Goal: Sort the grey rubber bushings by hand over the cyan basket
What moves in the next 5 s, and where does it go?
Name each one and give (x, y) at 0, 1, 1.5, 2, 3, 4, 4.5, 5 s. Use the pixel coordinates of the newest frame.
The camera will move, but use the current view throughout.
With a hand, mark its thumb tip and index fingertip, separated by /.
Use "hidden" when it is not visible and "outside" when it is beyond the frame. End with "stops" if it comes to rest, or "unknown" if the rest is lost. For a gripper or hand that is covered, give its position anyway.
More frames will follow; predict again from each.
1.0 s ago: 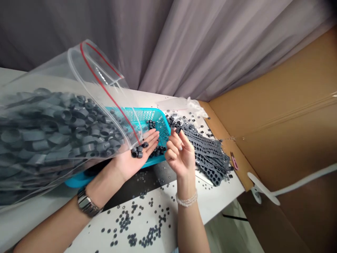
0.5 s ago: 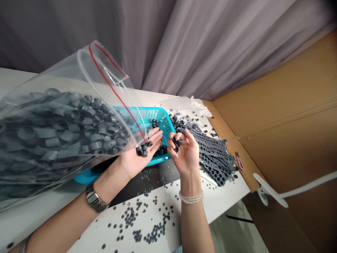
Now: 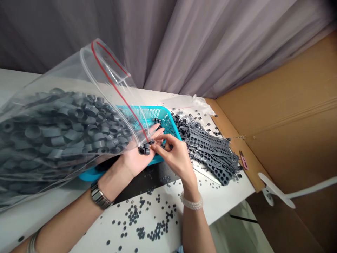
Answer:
small bunch of grey rubber bushings: (167, 145) (176, 134) (181, 137) hidden hidden hidden hidden hidden
small bunch of grey rubber bushings: hidden hidden hidden hidden (165, 131) (158, 138) (174, 135) (171, 143)
right hand: (156, 144)/(156, 142) (179, 137)/(173, 134) (191, 129)/(186, 127) (166, 51)/(131, 65) (168, 134)/(164, 130) (163, 141)/(158, 132) (175, 134)/(173, 133) (162, 139)/(155, 134)

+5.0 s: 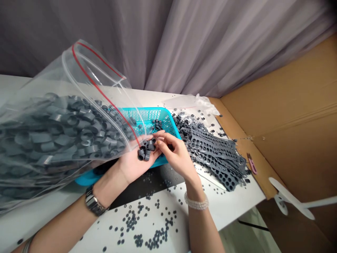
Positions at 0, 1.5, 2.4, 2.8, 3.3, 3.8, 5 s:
small bunch of grey rubber bushings: (170, 146) (177, 137) (174, 143) (168, 150) (175, 146) (175, 148) (179, 144)
left hand: (150, 138)/(153, 132) (148, 134)/(160, 128) stops
right hand: (160, 141)/(154, 136) (180, 131)/(175, 134) (180, 132)/(180, 141) (154, 145)/(155, 147) (165, 138)/(162, 138) (164, 142)/(158, 135) (187, 131)/(182, 138)

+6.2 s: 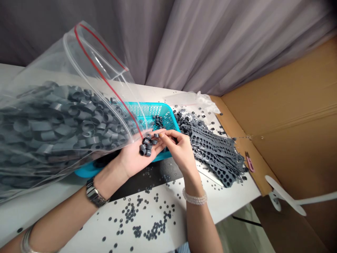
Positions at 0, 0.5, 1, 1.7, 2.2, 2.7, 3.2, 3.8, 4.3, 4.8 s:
small bunch of grey rubber bushings: (174, 141) (173, 139) (171, 143) (182, 139) (181, 139) (179, 129) (182, 107) hidden hidden hidden
small bunch of grey rubber bushings: hidden hidden hidden hidden hidden hidden hidden hidden (153, 136) (162, 128)
left hand: (152, 130)/(157, 128) (148, 129)/(161, 125) (147, 128)/(157, 120) (151, 130)/(161, 127) (151, 130)/(160, 123) (151, 130)/(161, 124) (151, 130)/(160, 124) (148, 129)/(154, 123) (148, 130)/(157, 124) (157, 136)/(159, 124)
right hand: (162, 135)/(158, 138) (180, 130)/(171, 132) (159, 140)/(153, 136) (172, 131)/(167, 132) (169, 133)/(164, 133) (182, 125)/(176, 127) (196, 93)/(176, 91) (164, 124)/(156, 119) (158, 137)/(155, 132) (167, 131)/(166, 125)

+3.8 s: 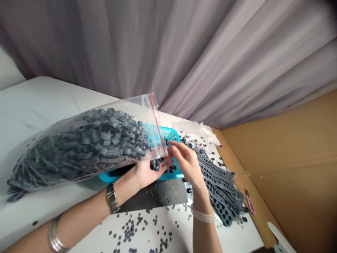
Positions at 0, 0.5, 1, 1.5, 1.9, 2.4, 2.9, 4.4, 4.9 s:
small bunch of grey rubber bushings: hidden (164, 155) (172, 150) (181, 152) (180, 155) (178, 164) (179, 163) (176, 167) (180, 165)
left hand: (159, 149)/(165, 144) (160, 149)/(167, 145) (167, 156)/(170, 146) (164, 151)/(171, 145) (162, 149)/(168, 145) (161, 147)/(169, 146) (161, 147)/(170, 147) (159, 147)/(168, 146) (166, 153)/(171, 146)
right hand: (176, 147)/(169, 142) (168, 157)/(166, 153) (176, 154)/(175, 148) (182, 154)/(181, 147) (183, 156)/(181, 147) (168, 162)/(162, 158) (169, 159)/(165, 160) (163, 162)/(161, 160) (169, 159)/(167, 159)

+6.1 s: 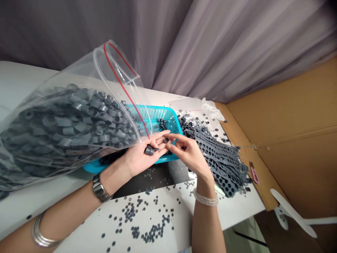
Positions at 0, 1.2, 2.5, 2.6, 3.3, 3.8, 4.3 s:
small bunch of grey rubber bushings: (182, 148) (174, 148) (180, 149) (179, 149) (167, 136) (183, 143) hidden
left hand: (158, 148)/(168, 130) (155, 133)/(163, 126) (156, 134)/(164, 129) (156, 133)/(164, 129) (154, 132)/(165, 129) stops
right hand: (170, 144)/(166, 137) (160, 144)/(158, 141) (183, 132)/(176, 141) (180, 132)/(173, 143) (169, 136)/(166, 138) (187, 130)/(181, 139) (150, 150)/(147, 142)

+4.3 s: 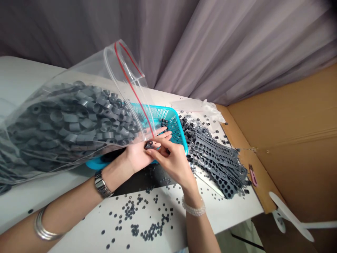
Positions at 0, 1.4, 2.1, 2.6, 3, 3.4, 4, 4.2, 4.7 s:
handful of grey rubber bushings: (148, 145) (161, 139) (160, 138) (160, 140) (158, 142) (159, 147) (159, 148) (158, 149) (163, 142)
small bunch of grey rubber bushings: hidden (185, 145) (188, 145) (181, 144) (181, 146) (179, 148) (181, 150) (176, 151) (183, 144)
left hand: (154, 130)/(165, 128) (164, 136)/(168, 126) (159, 130)/(166, 126) (160, 141)/(167, 127) (157, 130)/(166, 125) (156, 127)/(167, 124) (160, 145)/(168, 126) (160, 146)/(168, 126) (163, 143)/(169, 127)
right hand: (152, 149)/(149, 140) (171, 140)/(170, 134) (193, 129)/(186, 137) (169, 138)/(166, 137) (167, 142)/(165, 141) (166, 145)/(164, 148) (169, 147)/(162, 143) (166, 150)/(158, 143) (170, 142)/(168, 138)

